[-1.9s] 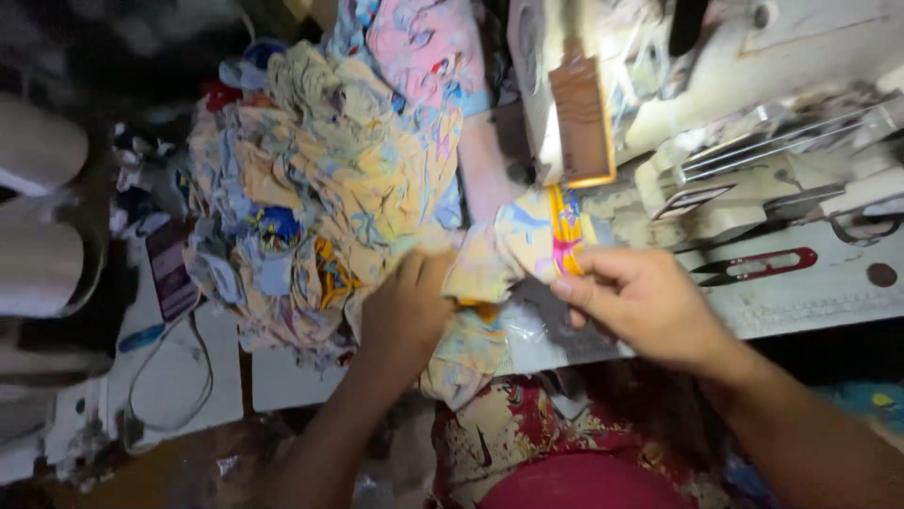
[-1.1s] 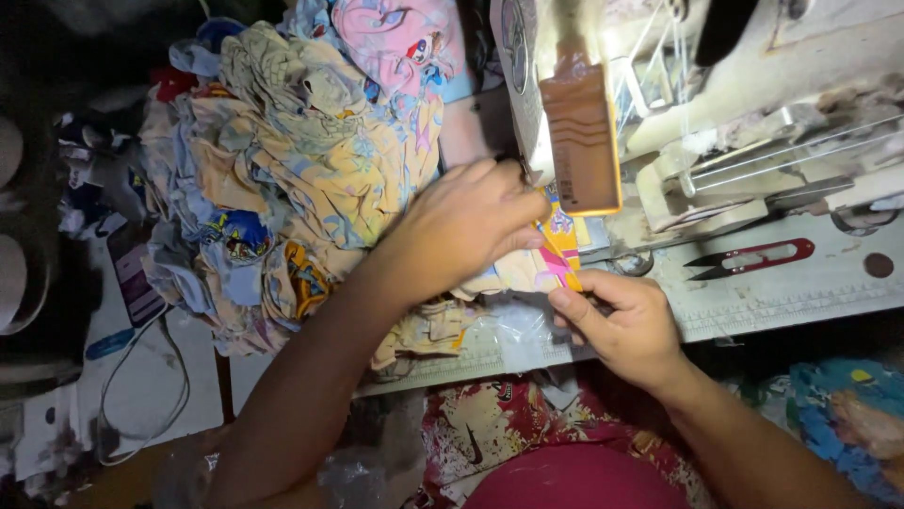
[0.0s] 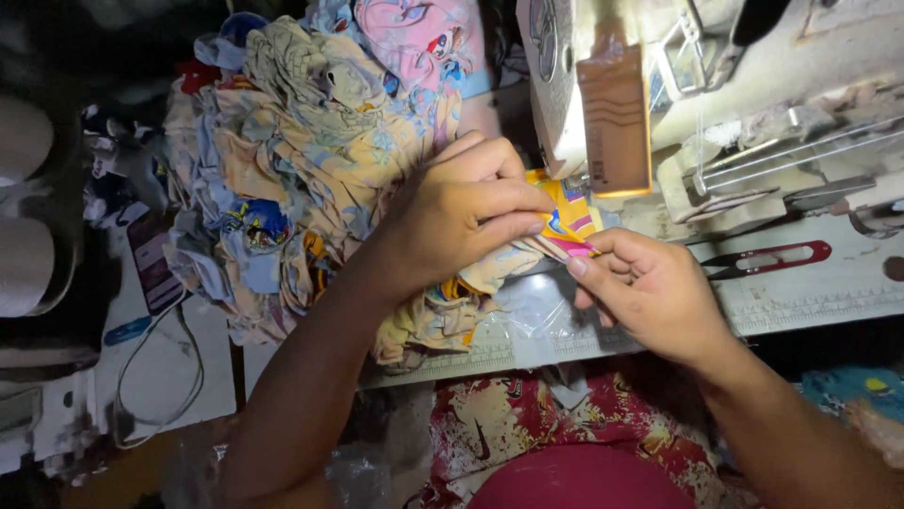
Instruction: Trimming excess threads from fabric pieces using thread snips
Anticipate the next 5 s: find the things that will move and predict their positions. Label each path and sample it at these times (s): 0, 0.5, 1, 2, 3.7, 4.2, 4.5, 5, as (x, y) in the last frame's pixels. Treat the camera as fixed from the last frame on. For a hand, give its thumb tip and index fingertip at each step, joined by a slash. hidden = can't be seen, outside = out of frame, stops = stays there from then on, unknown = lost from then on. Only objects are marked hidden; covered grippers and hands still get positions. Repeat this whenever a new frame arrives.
red-handled thread snips: (766, 259) (766, 259) (766, 259) (766, 259) (766, 259) (766, 259) (766, 259) (749, 270)
peach patterned garment with orange cuffs: (477, 280) (463, 326) (541, 280) (507, 268) (495, 265) (466, 300) (457, 302) (460, 264)
left hand: (548, 220)/(552, 203) (582, 279)/(558, 258) (557, 265)/(544, 238) (567, 268)/(552, 263) (526, 169)/(525, 136) (544, 189)/(528, 178) (526, 155)/(508, 102) (455, 254)/(451, 253)
right hand: (573, 265)/(573, 272) (565, 298)/(554, 289) (568, 321)/(563, 320) (576, 274)/(569, 261) unknown

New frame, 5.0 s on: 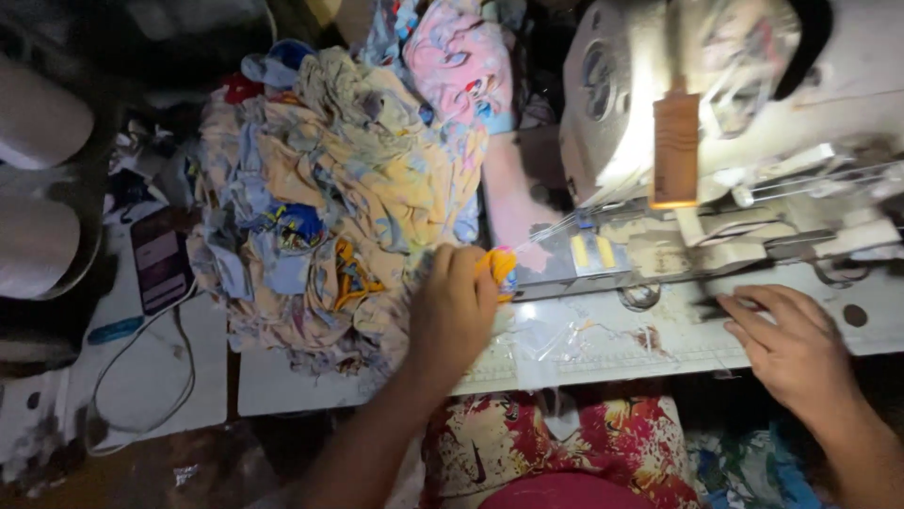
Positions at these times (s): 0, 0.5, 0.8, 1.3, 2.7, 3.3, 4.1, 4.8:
red-handled thread snips: (734, 304) (615, 293) (568, 269) (571, 311) (584, 324) (589, 338) (624, 308) (635, 327)
peach patterned garment with orange cuffs: (483, 276) (496, 286) (510, 294) (514, 302) (537, 306) (550, 305) (553, 322) (563, 297)
left hand: (480, 265)/(475, 265) (493, 279)/(486, 288) (498, 293)/(488, 311) (529, 325)/(518, 334) (530, 309)/(518, 320) (541, 317)/(525, 329) (530, 302)/(529, 308) (548, 290)/(554, 296)
right hand: (728, 325)/(725, 299) (601, 301)/(610, 259) (555, 271)/(563, 240) (544, 305)/(544, 284) (569, 329)/(586, 303) (566, 339)/(588, 310) (588, 310)/(573, 324) (605, 330)/(635, 284)

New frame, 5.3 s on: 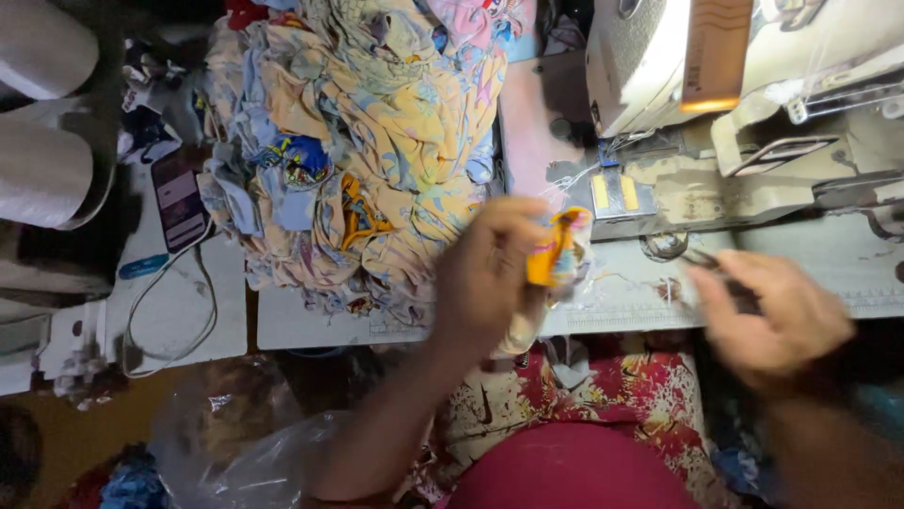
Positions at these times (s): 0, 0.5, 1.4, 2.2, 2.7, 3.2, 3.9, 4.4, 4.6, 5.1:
red-handled thread snips: (732, 283) (841, 288) (829, 268) (829, 268) (829, 268) (759, 292) (642, 325) (651, 309) (764, 270) (802, 245)
peach patterned garment with orange cuffs: (554, 269) (517, 299) (542, 330) (504, 366) (470, 257) (472, 250) (458, 253) stops
left hand: (527, 230)/(534, 231) (602, 410)/(550, 399) (524, 382)/(475, 398) (475, 330)/(440, 317) (605, 302)/(605, 299) (619, 313)/(622, 290) (608, 295)/(600, 270) (615, 304)/(617, 283) (614, 301)/(617, 277) (616, 326)/(623, 303)
right hand: (705, 269)/(723, 256) (716, 269)/(717, 261) (540, 440)/(527, 399) (580, 401)/(568, 388) (715, 300)/(713, 286) (738, 303)/(741, 299) (640, 327)/(629, 313) (649, 306)/(647, 312) (749, 259)/(754, 269) (606, 345)/(603, 345)

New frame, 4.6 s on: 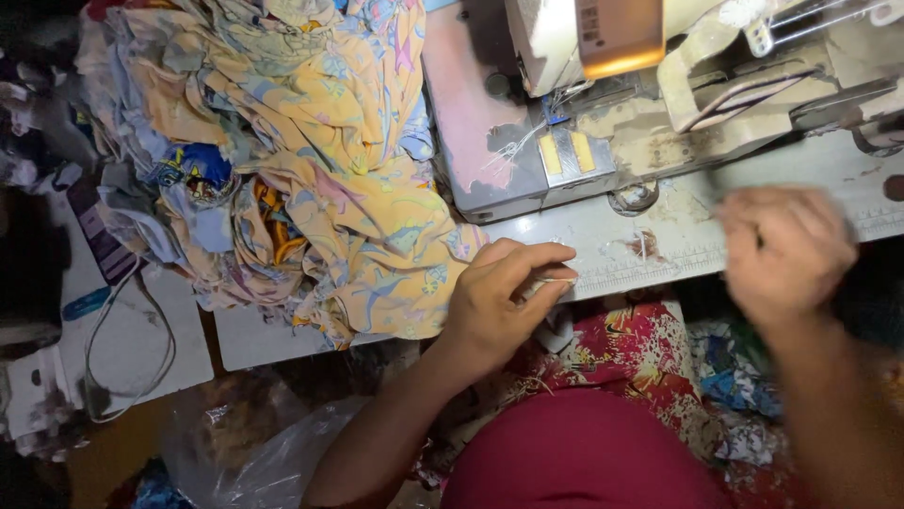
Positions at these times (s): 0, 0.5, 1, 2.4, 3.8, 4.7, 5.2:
red-handled thread snips: (734, 212) (776, 178) stops
peach patterned garment with orange cuffs: (398, 254) (397, 260) (417, 267) (417, 277) (504, 198) (491, 191) (497, 187)
left hand: (570, 280)/(570, 254) (572, 313)/(574, 289) (514, 307)/(512, 308) (503, 356)/(507, 335) (518, 88)/(500, 99) (526, 80)/(526, 12) (521, 72)/(530, 15)
right hand: (717, 204)/(723, 215) (571, 326)/(567, 326) (574, 291)/(570, 325) (551, 357)/(541, 341) (561, 193)/(545, 221) (585, 189)/(566, 229) (577, 186)/(573, 175)

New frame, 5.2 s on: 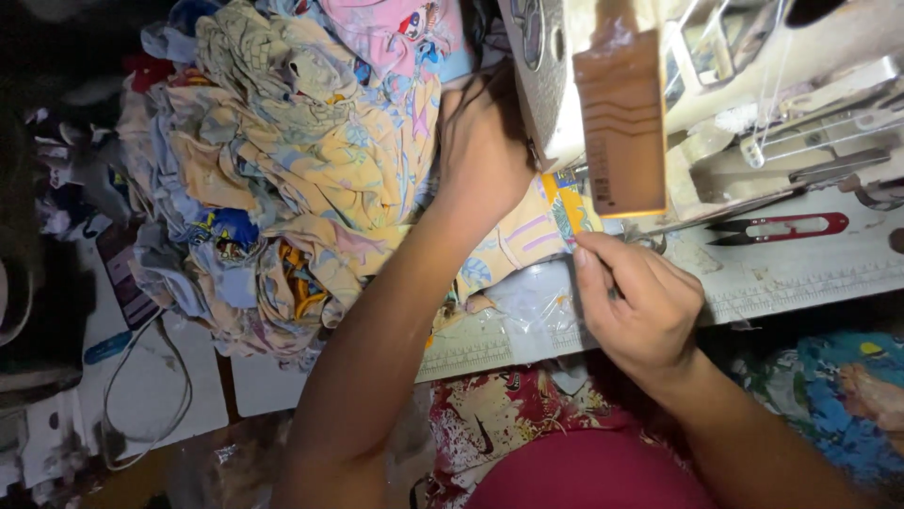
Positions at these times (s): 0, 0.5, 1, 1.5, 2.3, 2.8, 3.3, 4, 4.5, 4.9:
peach patterned garment with orange cuffs: (508, 243) (479, 236) (473, 242) (471, 255) (459, 258) (449, 313) (538, 271) (507, 292) (462, 269) (464, 299)
left hand: (529, 134)/(536, 85) (513, 133)/(531, 110) (524, 144)/(529, 132) (518, 193)/(524, 189) (503, 178)/(510, 159) (543, 224)/(534, 227) (560, 268)/(569, 251) (570, 260)/(548, 250) (537, 187)/(515, 180) (539, 228)/(542, 206)
right hand: (586, 248)/(582, 237) (576, 243)/(578, 233) (600, 241)/(573, 216) (596, 227)/(596, 219) (564, 214)/(550, 202) (548, 250)/(539, 238) (567, 318)/(567, 319) (569, 309)/(564, 308) (564, 273)/(552, 259) (564, 270)/(560, 271)

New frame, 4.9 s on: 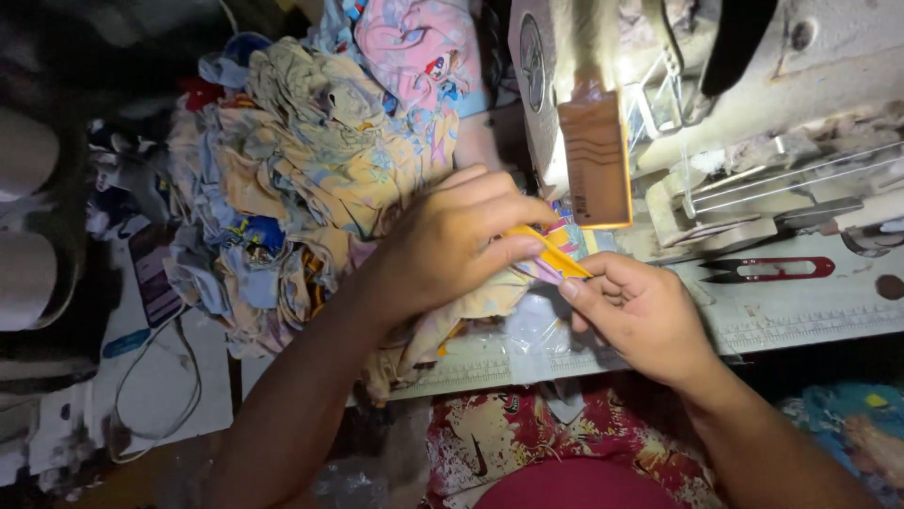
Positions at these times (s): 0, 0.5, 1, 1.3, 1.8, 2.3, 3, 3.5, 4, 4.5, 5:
red-handled thread snips: (768, 269) (768, 269) (768, 269) (768, 269) (768, 269) (768, 269) (768, 269) (768, 269) (768, 269) (788, 266) (550, 251)
peach patterned garment with orange cuffs: (473, 304) (538, 285) (439, 267) (425, 262) (415, 263) (434, 256) (482, 275) (419, 278) (462, 275) (399, 287) (420, 277)
left hand: (545, 239)/(549, 221) (573, 294)/(549, 274) (580, 293)/(566, 295) (573, 281)/(566, 279) (561, 275)/(547, 272) (570, 270)/(557, 268) (504, 172)/(512, 154) (548, 193)/(534, 181) (466, 122)/(463, 101) (527, 287)/(475, 269) (473, 276)/(473, 294)
right hand: (567, 286)/(563, 287) (568, 323)/(560, 312) (570, 321)/(568, 321) (573, 315)/(569, 307) (576, 291)/(572, 273) (584, 284)/(581, 260) unknown

